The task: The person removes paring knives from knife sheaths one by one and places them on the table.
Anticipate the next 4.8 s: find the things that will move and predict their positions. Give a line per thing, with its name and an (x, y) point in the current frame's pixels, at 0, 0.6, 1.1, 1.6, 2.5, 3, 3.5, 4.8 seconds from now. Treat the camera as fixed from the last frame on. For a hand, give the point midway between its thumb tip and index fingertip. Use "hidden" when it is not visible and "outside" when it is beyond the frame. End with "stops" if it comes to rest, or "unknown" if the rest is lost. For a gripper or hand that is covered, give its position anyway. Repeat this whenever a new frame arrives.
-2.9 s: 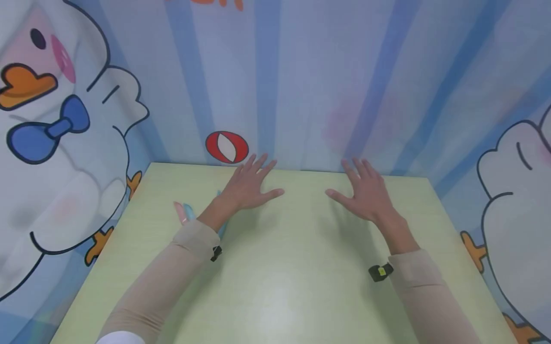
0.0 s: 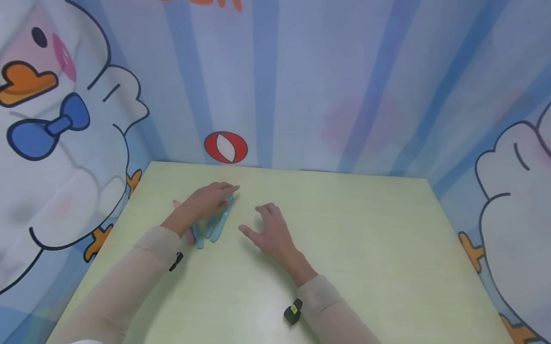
blue-handled paring knife: (218, 230) (218, 230) (218, 230) (220, 227) (231, 223) (234, 222) (239, 218) (262, 209)
blue knife sheath: (227, 207) (227, 207) (227, 207) (228, 209) (233, 207) (231, 206) (233, 204) (246, 203)
right hand: (250, 214) (232, 227) (227, 226) (227, 226) (235, 222) (238, 223) (243, 217) (266, 207)

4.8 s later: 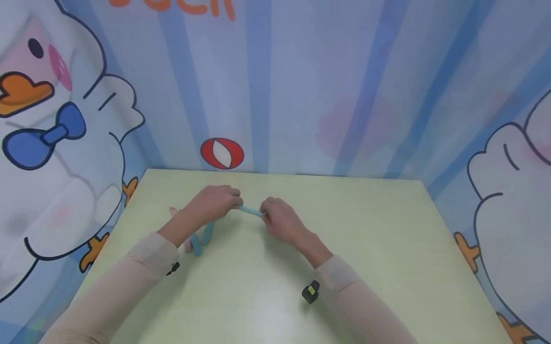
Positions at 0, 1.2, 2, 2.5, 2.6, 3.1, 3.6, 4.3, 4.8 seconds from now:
blue-handled paring knife: (259, 214) (278, 209) (298, 201) (303, 201) (303, 202) (306, 204) (309, 206) (314, 205) (316, 205)
blue knife sheath: (244, 208) (261, 207) (281, 199) (285, 202) (285, 201) (287, 204) (291, 206) stops
left hand: (240, 205) (256, 204) (273, 197) (279, 200) (279, 200) (282, 202) (285, 204) stops
right hand: (263, 212) (279, 208) (298, 200) (303, 200) (304, 201) (306, 204) (310, 205) (315, 204) (317, 204)

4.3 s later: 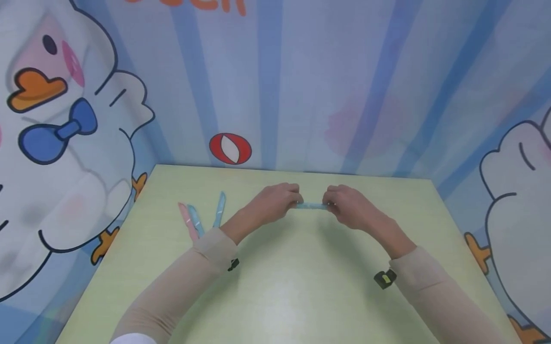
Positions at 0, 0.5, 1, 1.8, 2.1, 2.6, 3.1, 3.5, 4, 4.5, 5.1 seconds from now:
blue-handled paring knife: (321, 206) (323, 206) (325, 204) (330, 207) (331, 207) (332, 207) (333, 207) (334, 208) (336, 206) stops
right hand: (322, 205) (324, 205) (326, 204) (330, 204) (331, 205) (332, 205) (333, 204) (335, 205) stops

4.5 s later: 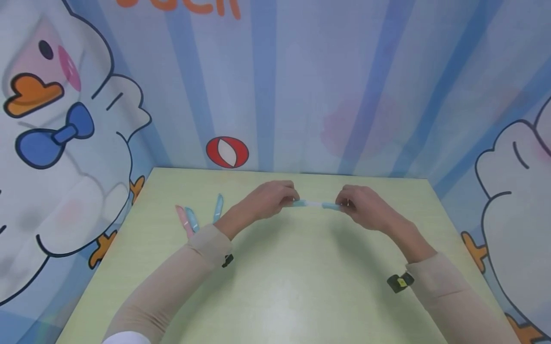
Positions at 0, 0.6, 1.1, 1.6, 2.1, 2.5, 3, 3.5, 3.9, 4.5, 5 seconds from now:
blue-handled paring knife: (333, 206) (335, 206) (338, 204) (340, 203) (342, 201) (342, 199) (345, 199) (347, 202) (346, 208) (343, 220) (341, 230)
blue knife sheath: (298, 204) (297, 202) (297, 200) (296, 199) (298, 198) (301, 195) (312, 201) (322, 205) (326, 209) (329, 221) (326, 231)
left hand: (293, 200) (292, 199) (291, 197) (291, 196) (294, 195) (297, 192) (307, 195) (316, 199) (320, 204) (323, 216) (321, 223)
right hand: (333, 205) (335, 205) (338, 203) (340, 202) (343, 200) (341, 198) (341, 198) (342, 200) (342, 206) (339, 218) (338, 226)

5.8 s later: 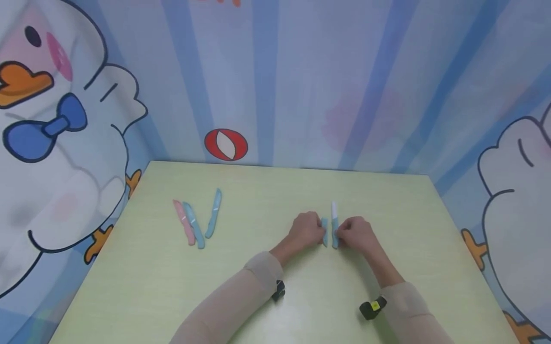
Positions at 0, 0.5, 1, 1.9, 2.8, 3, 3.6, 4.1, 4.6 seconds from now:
left hand: (316, 228) (314, 229) (314, 228) (309, 225) (293, 198) (289, 196) (271, 186) (255, 183) (241, 183)
right hand: (333, 228) (333, 229) (334, 229) (333, 224) (327, 200) (324, 195) (304, 183) (283, 183) (269, 187)

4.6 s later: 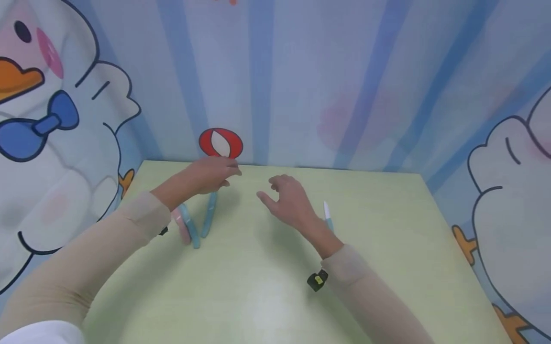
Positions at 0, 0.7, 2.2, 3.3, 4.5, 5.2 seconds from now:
blue-handled paring knife: (208, 224) (208, 224) (212, 219) (219, 216) (252, 202) (272, 204)
blue knife sheath: (213, 201) (213, 201) (213, 203) (211, 205) (236, 196) (254, 202)
left hand: (237, 182) (223, 191) (217, 200) (211, 200) (233, 194) (250, 200)
right hand: (265, 186) (244, 198) (219, 217) (229, 217) (256, 200) (274, 201)

